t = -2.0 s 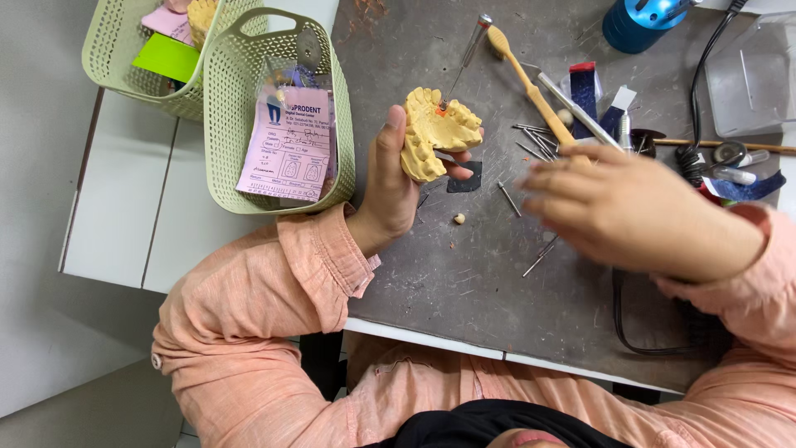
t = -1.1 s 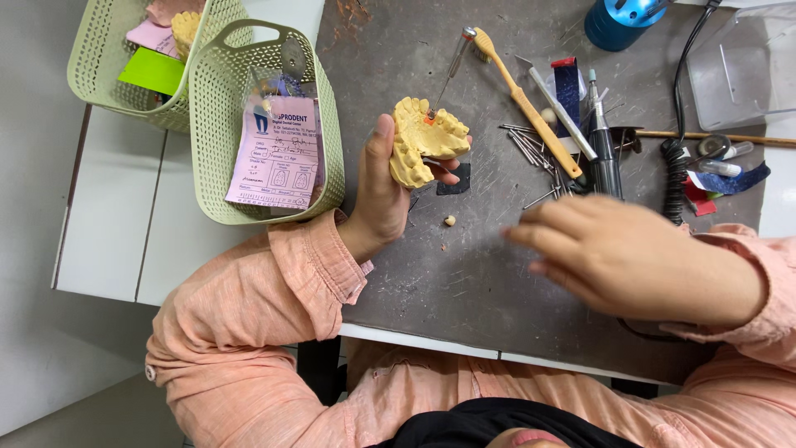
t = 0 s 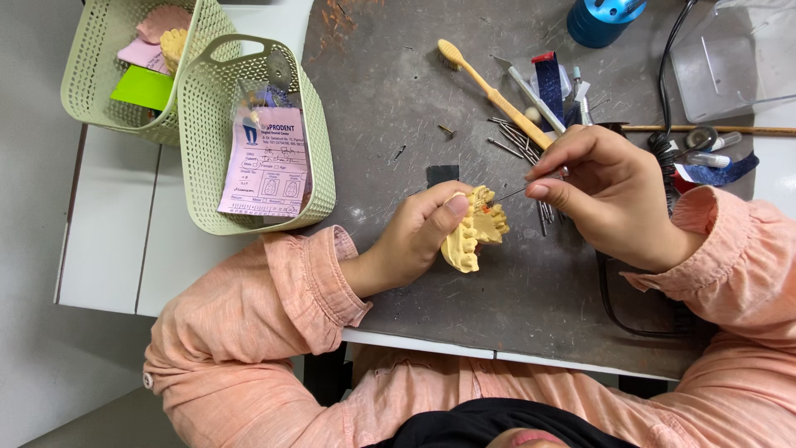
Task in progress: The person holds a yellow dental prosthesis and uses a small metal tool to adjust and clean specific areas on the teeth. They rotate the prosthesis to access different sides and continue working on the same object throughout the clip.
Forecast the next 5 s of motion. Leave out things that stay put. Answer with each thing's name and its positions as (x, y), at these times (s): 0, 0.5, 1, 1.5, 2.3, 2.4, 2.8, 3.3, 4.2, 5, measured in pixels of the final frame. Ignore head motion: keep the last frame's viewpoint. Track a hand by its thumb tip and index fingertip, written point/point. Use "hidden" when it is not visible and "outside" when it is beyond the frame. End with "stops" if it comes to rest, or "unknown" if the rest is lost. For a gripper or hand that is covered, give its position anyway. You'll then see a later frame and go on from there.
yellow dental model: (473, 227) (478, 226) (502, 239) (481, 221) (481, 217) (481, 218) (479, 224) (477, 226) stops
small metal screwdriver: (524, 189) (529, 171) (516, 182) (505, 191) (499, 179) (498, 179) (500, 188) (499, 196) (517, 180) (492, 204)
left hand: (463, 202)/(486, 211) (471, 212)/(490, 204) (495, 252)/(506, 207) (470, 223)/(482, 186) (481, 208)/(480, 192) (479, 208)/(477, 193) (484, 215)/(478, 199) (486, 217)/(482, 200) (483, 222)/(480, 215) (480, 224)/(480, 204)
right hand: (538, 189)/(543, 168) (541, 177)/(551, 160) (516, 200)/(516, 173) (508, 204)/(510, 187) (504, 189)/(508, 158) (504, 189)/(507, 159) (498, 202)/(503, 179) (497, 208)/(500, 182) (527, 187)/(544, 160) (512, 212)/(512, 189)

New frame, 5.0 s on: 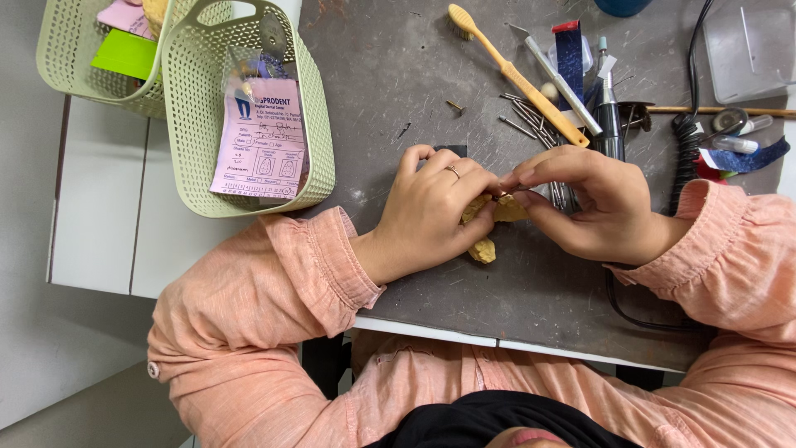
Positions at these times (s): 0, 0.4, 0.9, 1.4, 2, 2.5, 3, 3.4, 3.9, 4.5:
small metal screwdriver: (507, 190) hidden hidden hidden hidden hidden hidden (516, 192) (524, 185) (520, 184)
right hand: (527, 199)/(530, 175) (521, 198)/(522, 174) (513, 199)/(516, 181) (505, 202)/(513, 183) (508, 203)/(512, 186) (508, 206)/(520, 182) (509, 205)/(518, 185) (508, 201)/(525, 176) stops

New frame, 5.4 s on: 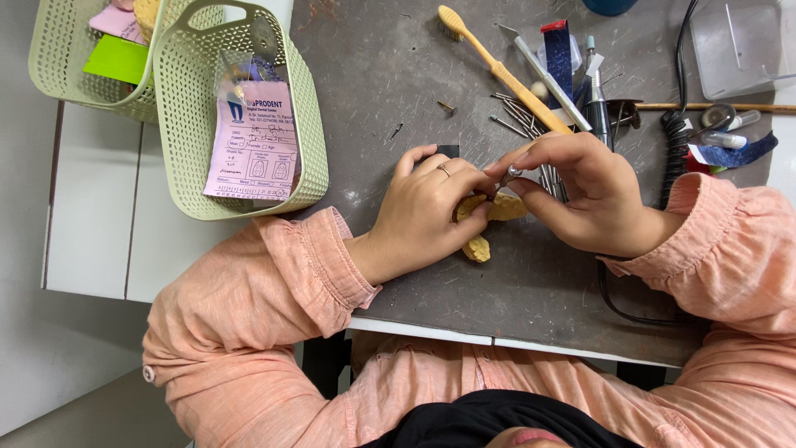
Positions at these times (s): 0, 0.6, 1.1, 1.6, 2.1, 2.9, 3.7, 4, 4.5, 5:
small metal screwdriver: (506, 179) (528, 147) (533, 135) (533, 138) (530, 139) (530, 141) (491, 172) (492, 176) (498, 163) (496, 174)
left hand: (485, 211)/(485, 191) (488, 198)/(487, 194) (487, 193)/(491, 191) (482, 183)/(485, 178) (429, 133)/(430, 132) (403, 119)/(411, 119) (467, 221)/(466, 189) (476, 222)/(467, 199) (474, 210)/(471, 198) (482, 213)/(472, 196)
right hand: (519, 188)/(526, 159) (541, 151)/(565, 122) (549, 131)/(575, 103) (549, 136)/(574, 99) (545, 135)/(570, 108) (540, 136)/(562, 111) (489, 207)/(492, 186) (490, 210)/(492, 189) (510, 189)/(500, 181) (501, 211)/(491, 188)

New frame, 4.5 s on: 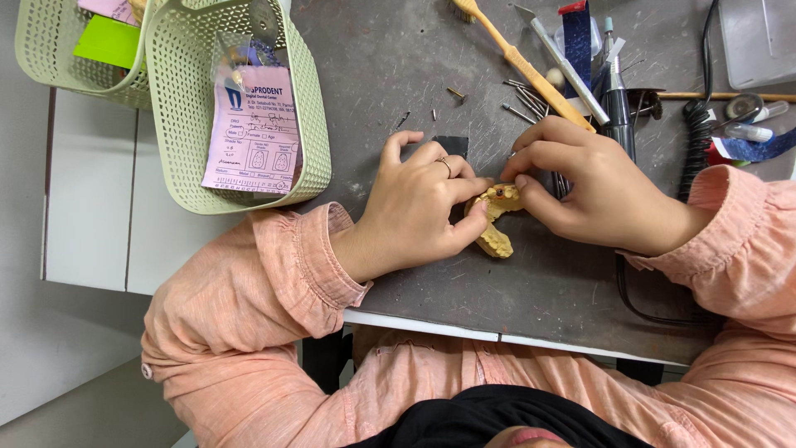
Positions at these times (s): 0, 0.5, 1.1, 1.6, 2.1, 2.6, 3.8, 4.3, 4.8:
yellow dental model: (496, 213) (490, 219) (490, 224) (497, 215) (527, 218) (527, 224) (520, 216) (520, 216) (535, 229)
small metal screwdriver: (511, 157) (508, 169) (500, 176) (520, 154) (552, 153) (534, 179) (531, 172) (530, 172) (564, 188)
left hand: (484, 206)/(481, 193) (492, 210)/(482, 191) (489, 205)/(477, 198) (489, 211)/(481, 198) (495, 240)/(512, 201) (489, 238)/(506, 209) (490, 232)/(495, 212) (496, 242)/(496, 214) (506, 241)/(515, 220)
right hand: (523, 184)/(512, 176) (512, 208)/(502, 184) (501, 213)/(502, 188) (528, 181)/(526, 167) (527, 254)/(535, 168) (516, 232)/(518, 188) (512, 225)/(520, 182) (509, 222)/(519, 179) (519, 217)/(540, 188)

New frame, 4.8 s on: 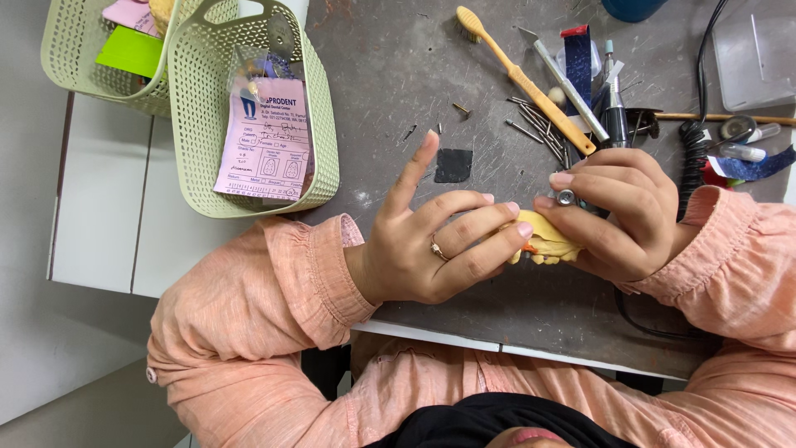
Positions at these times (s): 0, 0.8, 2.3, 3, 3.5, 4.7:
yellow dental model: (541, 239) (531, 230) (516, 187) (520, 194) (529, 196) (531, 236)
small metal screwdriver: (570, 199) (560, 180) (536, 138) (527, 145) (541, 149) (575, 203)
small ivory tooth crown: hidden hidden (474, 169) hidden hidden (521, 257)
left hand: (512, 250)/(522, 230) (518, 271)/(514, 207) (474, 184)/(472, 161) (491, 200)/(500, 185) (503, 216)/(499, 198) (518, 266)/(515, 195)
right hand: (525, 226)/(546, 198) (526, 218)/(542, 183) (520, 189)/(530, 152) (521, 196)/(522, 157) (526, 201)/(532, 160) (540, 225)/(556, 205)

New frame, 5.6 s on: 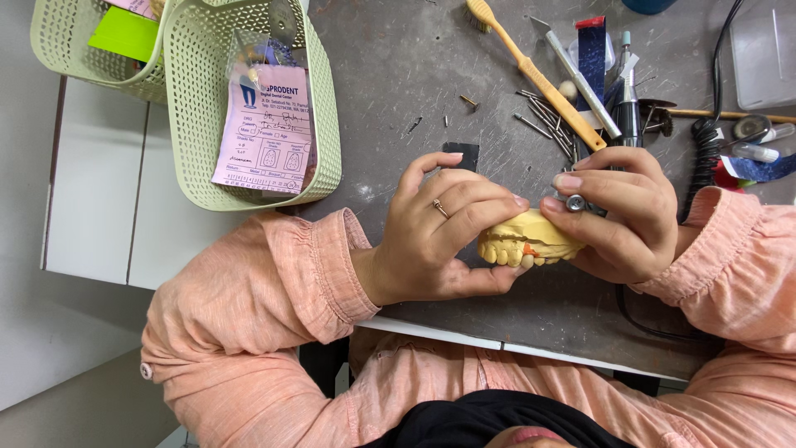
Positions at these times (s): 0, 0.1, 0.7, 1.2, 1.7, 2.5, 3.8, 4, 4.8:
yellow dental model: (530, 239) (529, 239) (524, 228) (517, 226) (517, 222) (511, 213) (526, 179) stops
small metal screwdriver: (578, 204) (577, 204) (557, 182) (542, 177) (531, 172) (530, 161) (554, 126) stops
small ivory tooth crown: (527, 261) (527, 261) (524, 238) (517, 216) (511, 210) (482, 147) (464, 168) stops
left hand: (521, 268)/(517, 207) (519, 268)/(517, 210) (524, 259)/(504, 205) (515, 231)/(522, 194) (508, 218)/(513, 198) (484, 158)/(481, 141) (446, 315)/outside (456, 325)/outside (449, 280)/(440, 398)
right hand: (537, 225)/(553, 204) (533, 223)/(550, 204) (518, 226)/(536, 188) (519, 223)/(533, 189) (517, 216)/(523, 185) (518, 210)/(520, 179) (527, 177)/(541, 140) stops

